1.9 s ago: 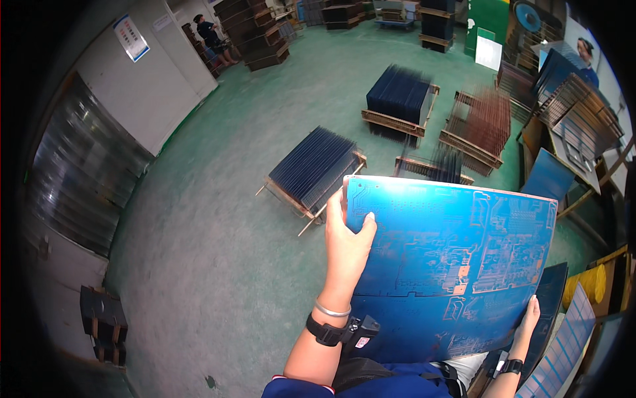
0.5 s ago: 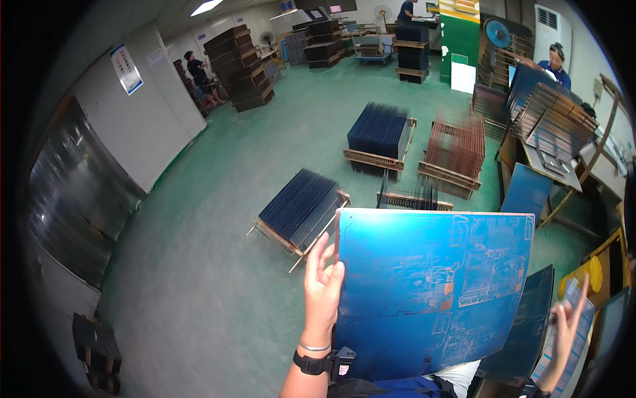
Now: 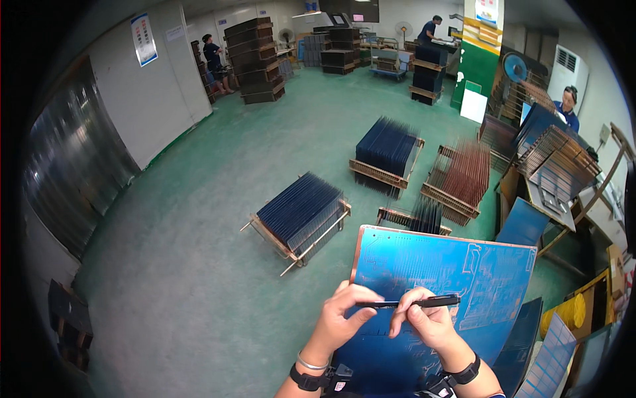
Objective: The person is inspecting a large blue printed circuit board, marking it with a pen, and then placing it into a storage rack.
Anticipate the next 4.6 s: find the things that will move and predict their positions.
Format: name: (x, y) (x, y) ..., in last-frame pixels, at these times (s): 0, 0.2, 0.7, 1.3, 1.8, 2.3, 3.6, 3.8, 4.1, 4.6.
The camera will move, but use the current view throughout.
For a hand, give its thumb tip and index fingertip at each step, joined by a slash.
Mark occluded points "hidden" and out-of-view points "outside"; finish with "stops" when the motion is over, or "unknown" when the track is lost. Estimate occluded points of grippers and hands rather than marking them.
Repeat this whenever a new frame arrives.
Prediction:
black marker pen: (412, 302) (414, 295) (420, 293) (457, 258) (451, 257) (457, 257) (405, 287) (438, 284) (438, 304) (437, 307)
small black pen cap: (366, 304) (371, 312) (378, 310) (372, 304) (372, 309) (371, 306) (373, 303) (373, 302) (378, 304) (382, 309)
left hand: (377, 310)/(377, 295) (384, 316)/(377, 312) (379, 309)/(378, 324) (367, 299)/(381, 318) (369, 304)/(379, 323) (370, 302)/(378, 319) (373, 305)/(378, 320) (376, 303)/(382, 310) (386, 306)/(389, 301) (392, 313)/(392, 305)
right hand: (409, 311)/(400, 309) (410, 300)/(396, 297) (401, 301)/(404, 299) (431, 247)/(439, 242) (427, 246)/(434, 243) (435, 246)/(444, 244) (388, 281)/(394, 274) (426, 278)/(431, 275) (430, 303)/(430, 301) (420, 307)/(422, 305)

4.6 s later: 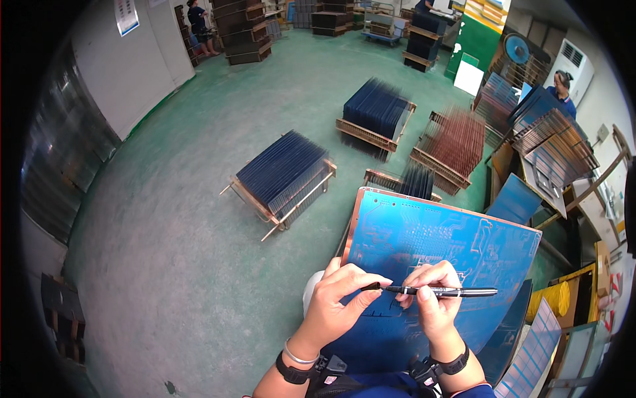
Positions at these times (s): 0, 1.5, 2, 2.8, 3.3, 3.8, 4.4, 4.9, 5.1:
large blue printed circuit board: (432, 281) (449, 287) (452, 287) (452, 286) (444, 285) (442, 272) (462, 261) (467, 254) (461, 252)
black marker pen: (439, 292) (538, 360) outside outside stops
left hand: (383, 292)/(383, 282) (340, 256)/(346, 257) (331, 258)/(338, 259) (317, 261)/(325, 261) (295, 265)/(295, 247) (297, 256)/(305, 259) (282, 243)/(292, 241) (276, 242)/(288, 242) (284, 268)/(295, 274)
right hand: (417, 287)/(418, 284) (523, 371)/(528, 370) outside (519, 331)/(526, 321) (504, 293)/(493, 298) (519, 288)/(513, 285) (529, 292)/(524, 285) (536, 285)/(532, 279) (539, 274)/(535, 268)

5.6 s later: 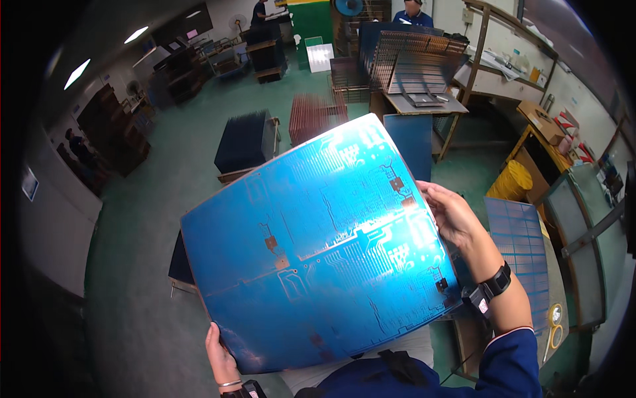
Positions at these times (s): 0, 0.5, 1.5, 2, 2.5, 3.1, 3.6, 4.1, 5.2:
large blue printed circuit board: (318, 249) (325, 253) (340, 249) (345, 242) (339, 249) (345, 285) (345, 267) (321, 247) (307, 241)
left hand: (212, 322)/(222, 317) (214, 320)/(221, 318) (228, 316)/(249, 305) (229, 316)/(249, 306) (241, 320)/(244, 314) (217, 296)/(215, 277) (230, 307)/(235, 287) (228, 311)/(227, 286) (219, 312)/(215, 291)
right hand: (428, 189)/(414, 185) (433, 185)/(417, 183) (461, 191)/(456, 193) (470, 192)/(463, 191) (472, 201)/(464, 196) (504, 208)/(492, 199) (485, 226)/(474, 219) (456, 253)/(443, 245) (452, 258)/(441, 248)

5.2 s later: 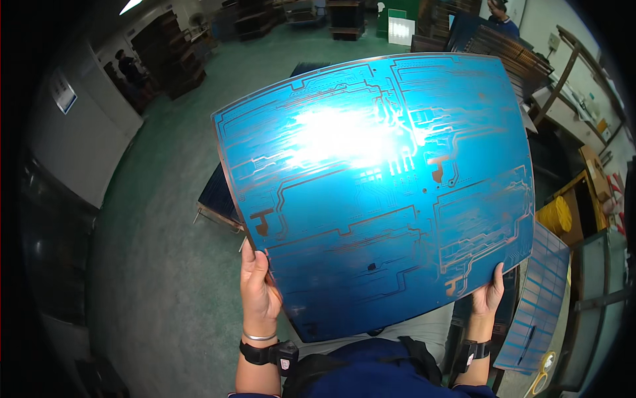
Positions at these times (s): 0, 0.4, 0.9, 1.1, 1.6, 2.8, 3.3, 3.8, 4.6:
large blue printed circuit board: (383, 199) (387, 192) (397, 201) (397, 202) (380, 182) (371, 183) (374, 195) (370, 200) (336, 122)
left hand: (262, 251)/(262, 227) (258, 260)/(261, 241) (269, 264)/(274, 245) (268, 266)/(272, 248) (248, 267)/(240, 251) (220, 276)/(220, 266) (231, 281)/(229, 267) (208, 250)/(211, 237) (332, 256)/(325, 230)
right hand: (501, 264)/(493, 250) (494, 261)/(484, 249) (488, 258)/(473, 247) (483, 260)/(469, 253) (474, 268)/(462, 274) (449, 291)/(440, 272) (451, 285)/(445, 262) (488, 247)/(477, 242) (438, 252)/(432, 233)

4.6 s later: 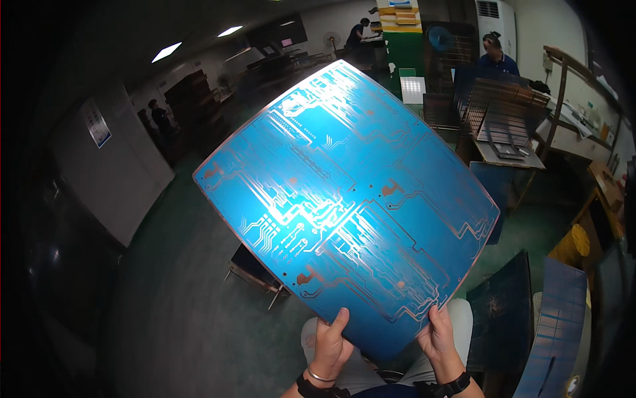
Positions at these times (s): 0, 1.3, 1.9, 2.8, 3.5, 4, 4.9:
large blue printed circuit board: (348, 204) (376, 254) (364, 257) (400, 257) (397, 263) (394, 260) (412, 291)
left hand: (345, 310)/(341, 290) (267, 312)/(279, 303) (273, 316)/(287, 309) (301, 323)/(309, 320) (302, 322)/(298, 324) (299, 321)/(303, 312) (307, 294)/(308, 278)
right hand: (438, 304)/(434, 288) (493, 308)/(484, 305) (488, 304)/(480, 312) (503, 275)/(494, 277) (503, 288)/(497, 289) (497, 293)/(491, 294) (517, 279)/(511, 269)

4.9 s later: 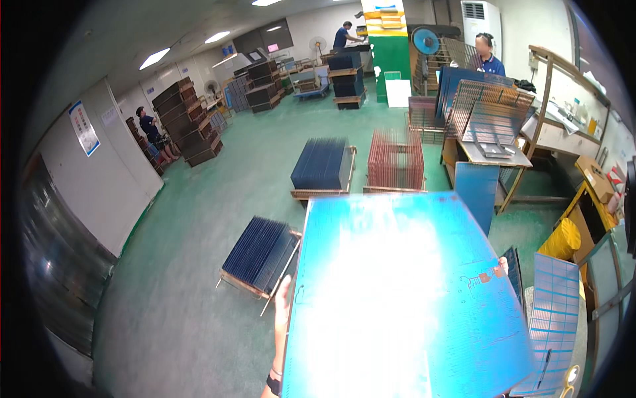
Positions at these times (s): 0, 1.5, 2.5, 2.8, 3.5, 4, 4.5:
large blue printed circuit board: (402, 294) (398, 251) (392, 256) (384, 261) (392, 257) (390, 257) (370, 247)
left hand: (296, 301)/(297, 285) (307, 320)/(325, 319) (298, 321)/(313, 320) (283, 323)/(297, 324) (272, 323)/(284, 323) (268, 324)/(277, 323) (257, 328)/(272, 326)
right hand: (508, 275)/(502, 266) (501, 285)/(493, 290) (496, 290)/(489, 292) (493, 295)/(485, 296) (491, 299)/(480, 300) (486, 301)/(477, 301) (465, 320)/(461, 317)

